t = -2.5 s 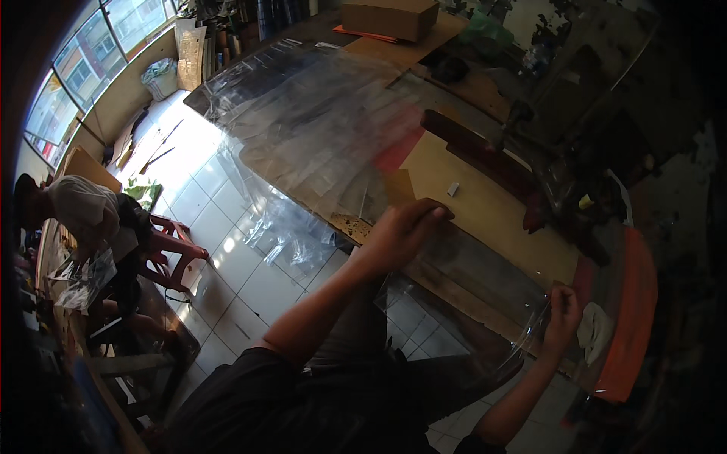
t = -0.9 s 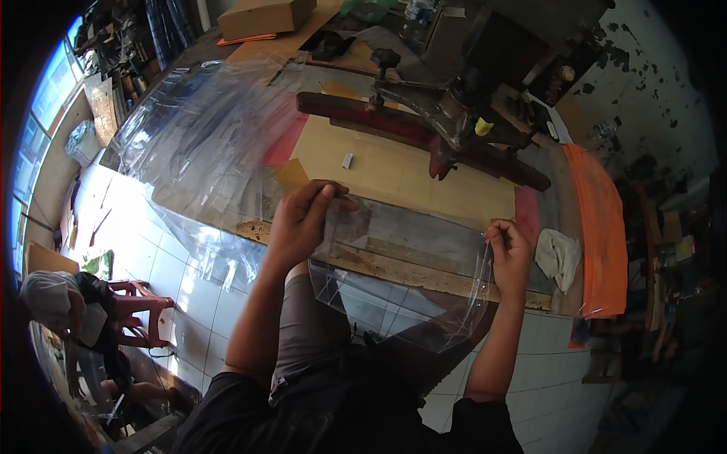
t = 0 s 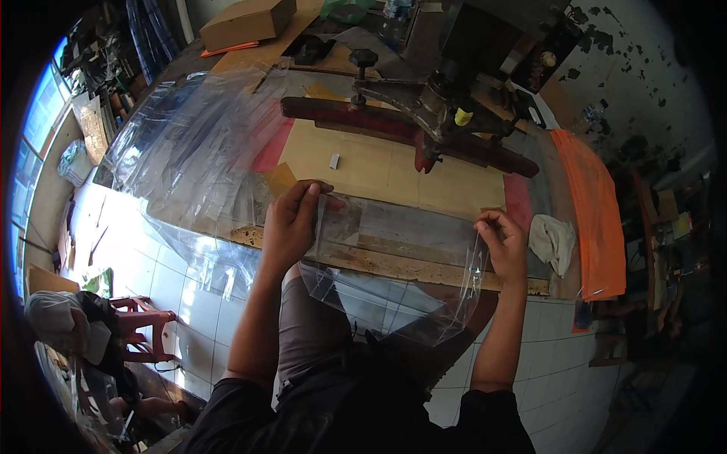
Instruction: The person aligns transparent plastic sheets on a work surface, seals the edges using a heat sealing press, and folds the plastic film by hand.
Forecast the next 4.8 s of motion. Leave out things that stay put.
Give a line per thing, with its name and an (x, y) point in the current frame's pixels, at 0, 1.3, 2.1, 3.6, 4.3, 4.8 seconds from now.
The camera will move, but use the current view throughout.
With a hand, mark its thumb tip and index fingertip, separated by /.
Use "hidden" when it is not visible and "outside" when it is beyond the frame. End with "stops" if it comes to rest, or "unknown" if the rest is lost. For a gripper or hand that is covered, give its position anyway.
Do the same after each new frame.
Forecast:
transparent plastic sheet: (395, 270) (395, 289) (412, 270) (409, 242) (407, 243) (405, 235)
left hand: (315, 185)/(326, 188) (308, 245)/(320, 241) (315, 203)/(328, 197) (346, 164)/(337, 168) (341, 182)/(343, 169) (348, 169)/(344, 161)
right hand: (480, 223)/(479, 222) (481, 273)/(480, 271) (513, 236)/(511, 231) (479, 190)/(485, 188) (488, 201)/(483, 189) (490, 198)/(485, 186)

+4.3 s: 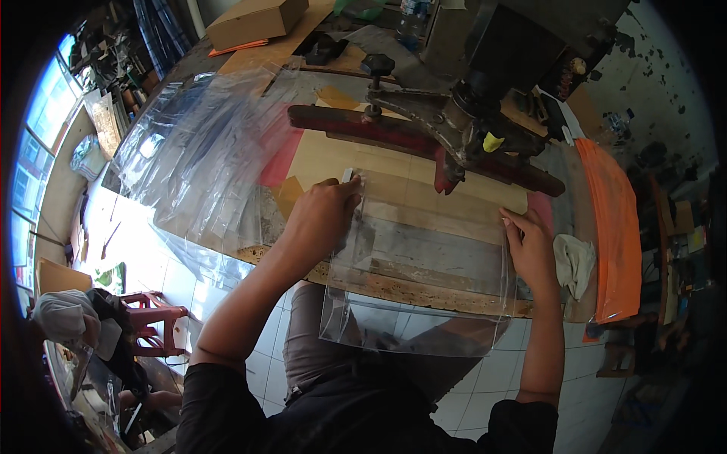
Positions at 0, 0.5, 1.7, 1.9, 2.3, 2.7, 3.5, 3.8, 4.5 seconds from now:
left hand: (354, 198)/(357, 182) (362, 184)/(358, 174) (356, 178)/(356, 168) (356, 176)/(356, 167) (355, 178)/(352, 168) (354, 188)/(356, 173) (356, 185)/(356, 175) (357, 186)/(357, 177) (348, 208)/(354, 195)
right hand: (509, 220)/(505, 206) (511, 216)/(507, 203) (509, 206)/(506, 193) (510, 205)/(507, 193) (508, 205)/(505, 194) (511, 207)/(507, 196) (512, 206)/(508, 195) (512, 205)/(508, 193) (517, 236)/(513, 226)

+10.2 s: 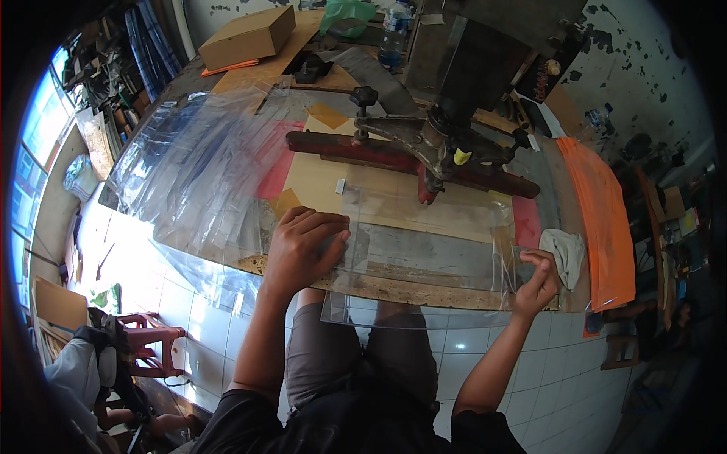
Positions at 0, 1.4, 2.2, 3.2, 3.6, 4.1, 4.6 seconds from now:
transparent plastic sheet: (424, 255) (421, 249) (421, 273) (414, 286) (413, 285) (416, 283) (415, 277)
left hand: (343, 232)/(344, 229) (344, 231)/(343, 227) (345, 227)/(338, 200) (327, 231)/(332, 236) (328, 230)/(333, 231) (327, 228)/(328, 210) (331, 232)/(328, 205)

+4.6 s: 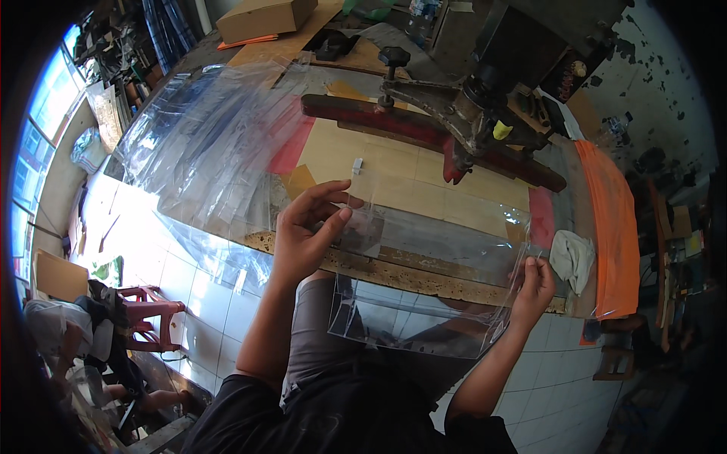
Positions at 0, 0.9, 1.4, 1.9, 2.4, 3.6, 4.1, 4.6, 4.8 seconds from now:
transparent plastic sheet: (429, 266) (438, 264) (436, 264) (436, 277) (438, 281) (430, 280) (436, 291) stops
left hand: (346, 211)/(345, 182) (356, 214)/(350, 180) (354, 214)/(347, 180) (355, 219)/(354, 191) (361, 228)/(356, 199) (347, 236)/(348, 229) (368, 251)/(369, 244) (357, 237)/(364, 225) (360, 234)/(365, 205)
right hand: (532, 258)/(525, 269) (538, 272)/(525, 269) (533, 268)/(522, 263) (530, 274)/(530, 263) (529, 284)/(549, 256) (526, 284)/(516, 277) (518, 283)/(512, 272) (519, 273)/(516, 255) (523, 272)/(534, 243)

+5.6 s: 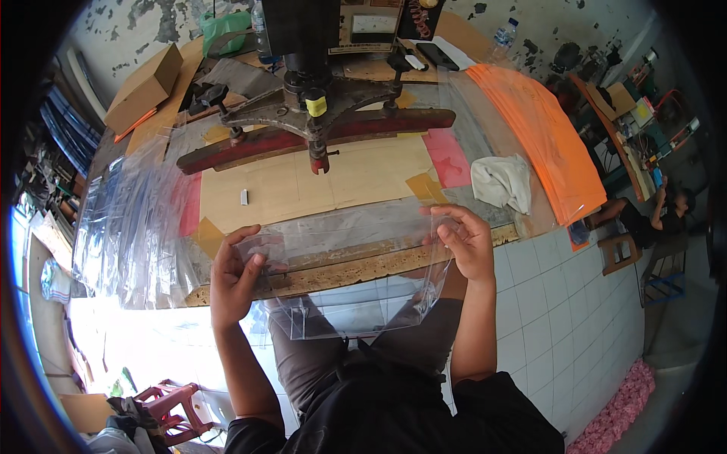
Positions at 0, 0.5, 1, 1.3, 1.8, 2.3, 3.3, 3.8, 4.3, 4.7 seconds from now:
left hand: (262, 254)/(249, 221) (253, 272)/(258, 226) (256, 256)/(255, 230) (260, 258)/(255, 233) (260, 254)/(259, 237) (262, 250)/(260, 255) (252, 247)/(254, 256) stops
right hand: (439, 228)/(432, 203) (452, 222)/(447, 198) (460, 218)/(455, 194) (462, 217)/(458, 194) (461, 213)/(457, 192) (451, 205)/(446, 193) (445, 210)/(440, 201) (444, 212)/(440, 203) (444, 213)/(440, 204) (444, 210)/(447, 194)

